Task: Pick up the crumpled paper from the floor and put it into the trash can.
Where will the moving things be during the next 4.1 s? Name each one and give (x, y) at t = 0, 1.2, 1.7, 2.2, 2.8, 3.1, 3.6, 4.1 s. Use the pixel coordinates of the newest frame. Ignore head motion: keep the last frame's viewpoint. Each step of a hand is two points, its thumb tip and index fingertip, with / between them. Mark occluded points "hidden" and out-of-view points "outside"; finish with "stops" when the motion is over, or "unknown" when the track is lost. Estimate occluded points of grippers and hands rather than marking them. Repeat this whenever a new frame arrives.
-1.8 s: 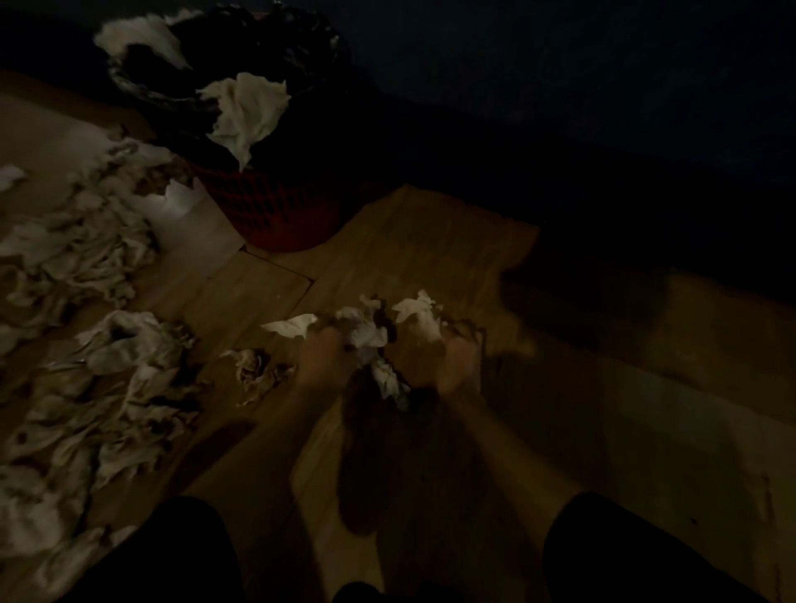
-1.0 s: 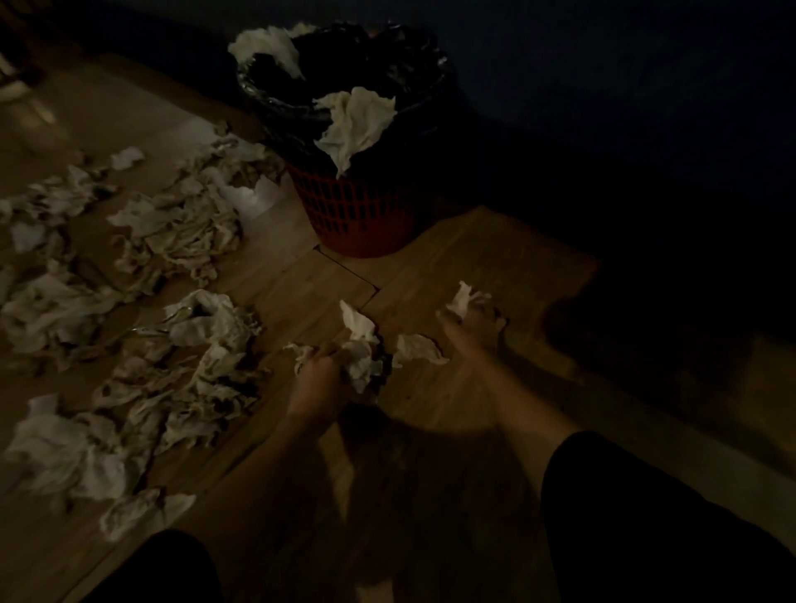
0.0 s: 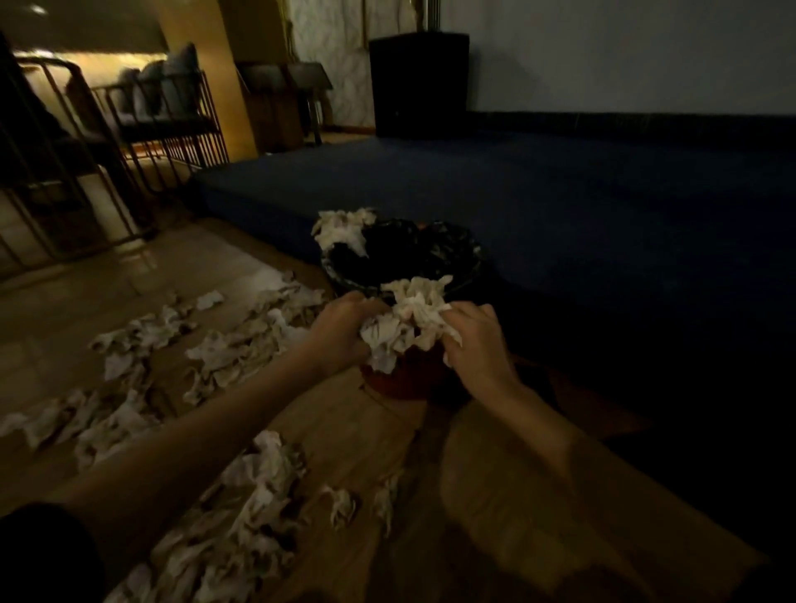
large crumpled tissue: (417, 293) (400, 289) hidden hidden hidden hidden hidden hidden
bunch of crumpled tissues: (224, 553) (224, 553) (224, 553) (224, 553) (200, 577) (160, 576) outside outside
left hand: (375, 342)/(389, 313) (362, 311)/(370, 280) (336, 501)/(348, 466) (317, 521)/(333, 499) (248, 564)/(278, 534) (207, 562)/(212, 531) outside outside/(206, 570)
right hand: (453, 329)/(438, 323) (412, 281)/(407, 279) (369, 471)/(366, 450) (376, 488)/(371, 486) (356, 494)/(350, 490) outside outside outside

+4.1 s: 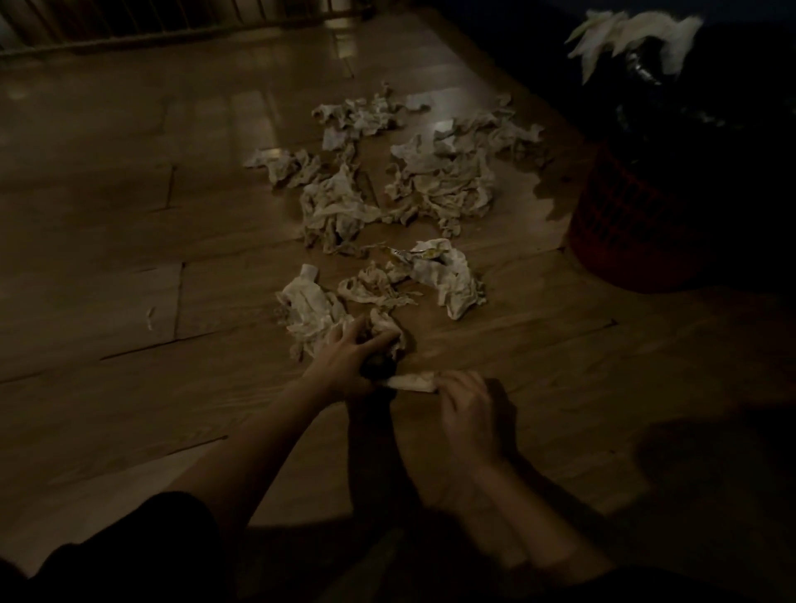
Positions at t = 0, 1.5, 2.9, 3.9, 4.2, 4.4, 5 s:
bunch of crumpled tissues: (379, 354) outside hidden hidden hidden hidden hidden
crumpled tissues with wrapper: (442, 274) (442, 274) (442, 274) (410, 320) (454, 313) (449, 354) (464, 239)
crumpled white tissue: (308, 308) (308, 308) (308, 308) (334, 310) (361, 304) (391, 311) (407, 277)
left hand: (377, 383)/(393, 333) (743, 83)/outside (364, 314)/(373, 312) (315, 340)/(318, 339) (338, 325)/(344, 325) (364, 331)/(375, 327) (390, 278)/(400, 273)
right hand: (447, 388)/(432, 382) (794, 98)/(776, 103) (456, 382)/(445, 360) (418, 314)/(410, 312) (463, 308)/(456, 307) (457, 354)/(458, 345) (476, 247)/(478, 249)

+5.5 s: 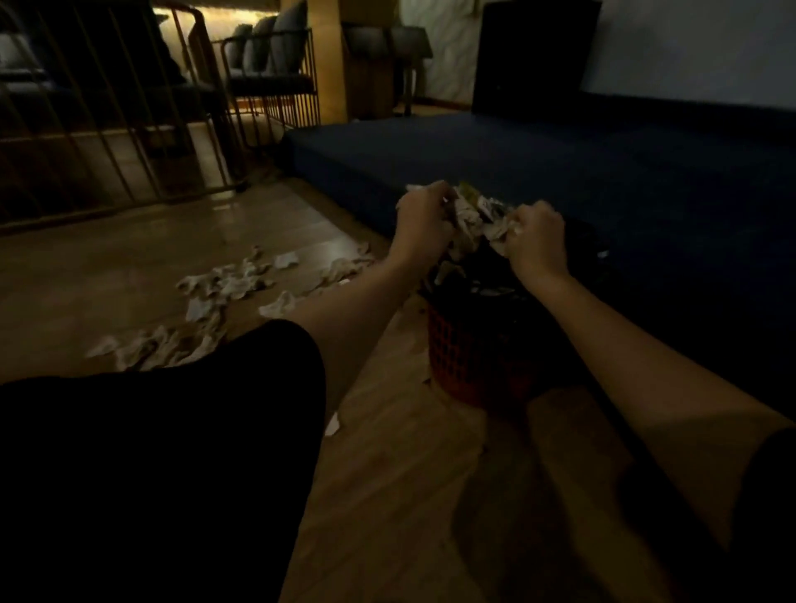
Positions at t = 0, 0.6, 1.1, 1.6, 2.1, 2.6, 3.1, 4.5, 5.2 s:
clump of crumpled paper: (180, 348) (180, 348) (180, 348) (180, 348) (181, 384) (219, 393) (233, 377) (496, 251) hidden
small white tissue: (332, 424) (332, 424) (332, 424) (332, 424) (332, 424) (318, 433) (323, 343) (522, 244) hidden
left hand: (437, 224)/(448, 206) (247, 315)/(260, 299) outside outside (59, 426)/(61, 431) (204, 417)/(205, 417) (191, 395)/(186, 393) (492, 216)/(493, 195) (432, 235)/(437, 231)
right hand: (510, 220)/(508, 230) (342, 286)/(340, 284) (173, 558)/(179, 548) (82, 494)/(92, 496) (191, 400)/(188, 407) (290, 424)/(290, 416) (288, 349)/(293, 334) (513, 240)/(509, 243) (492, 277)/(493, 275)

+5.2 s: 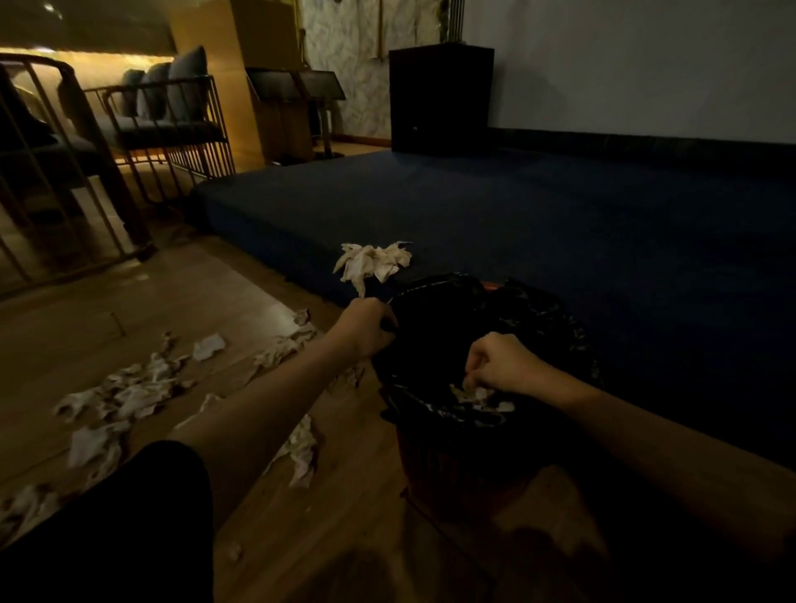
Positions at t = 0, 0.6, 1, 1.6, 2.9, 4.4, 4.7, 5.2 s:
heap of crumpled paper: (292, 448) (292, 448) (292, 424) (271, 500) (364, 301) hidden hidden hidden
twisted crumpled tissues: (25, 510) (25, 510) (25, 510) (25, 510) (25, 510) (25, 510) (25, 510) outside
left hand: (391, 332)/(395, 323) (175, 429)/(196, 394) (213, 448)/(237, 414) (183, 493)/(200, 458) (293, 303)/(297, 290) (73, 560)/(84, 555) outside (15, 567)/(20, 514)
right hand: (471, 379)/(472, 376) (230, 418)/(238, 404) (256, 439)/(267, 419) (242, 508)/(244, 498) (343, 306)/(340, 302) (157, 550)/(153, 548) outside outside

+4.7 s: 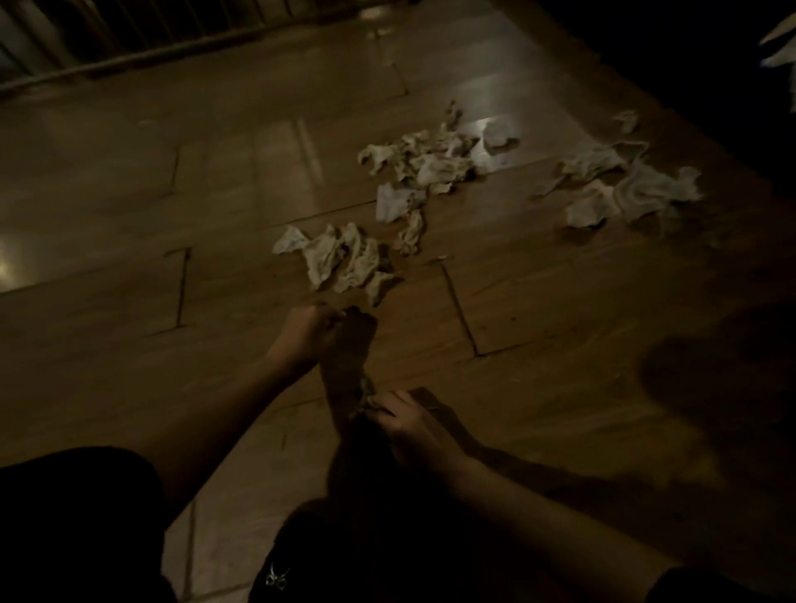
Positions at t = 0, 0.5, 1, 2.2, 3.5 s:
twisted crumpled tissues: (338, 257) (336, 257) (337, 255) (358, 252) outside
crumpled tissue scrap: (400, 209) (400, 209) (400, 209) (437, 219) outside
left hand: (338, 325)/(344, 316) (360, 291)/(364, 247) (363, 298)/(369, 306) (340, 259)/(347, 255) outside
right hand: (379, 426)/(369, 412) (433, 389)/(419, 386) (418, 332)/(412, 334) (459, 221)/(456, 228) outside

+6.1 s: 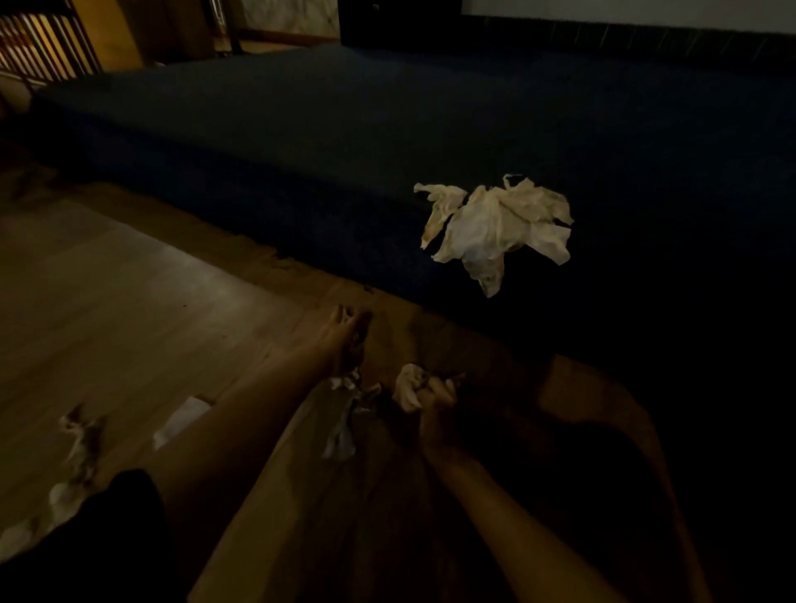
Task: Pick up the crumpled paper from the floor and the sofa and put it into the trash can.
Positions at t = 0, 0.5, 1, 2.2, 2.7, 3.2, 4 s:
crumpled beige tissues: hidden (369, 398) (170, 434) (100, 515) outside (301, 340) outside
cluster of crumpled paper scraps: (56, 504) (56, 504) (95, 599) (63, 581) outside (282, 339) outside

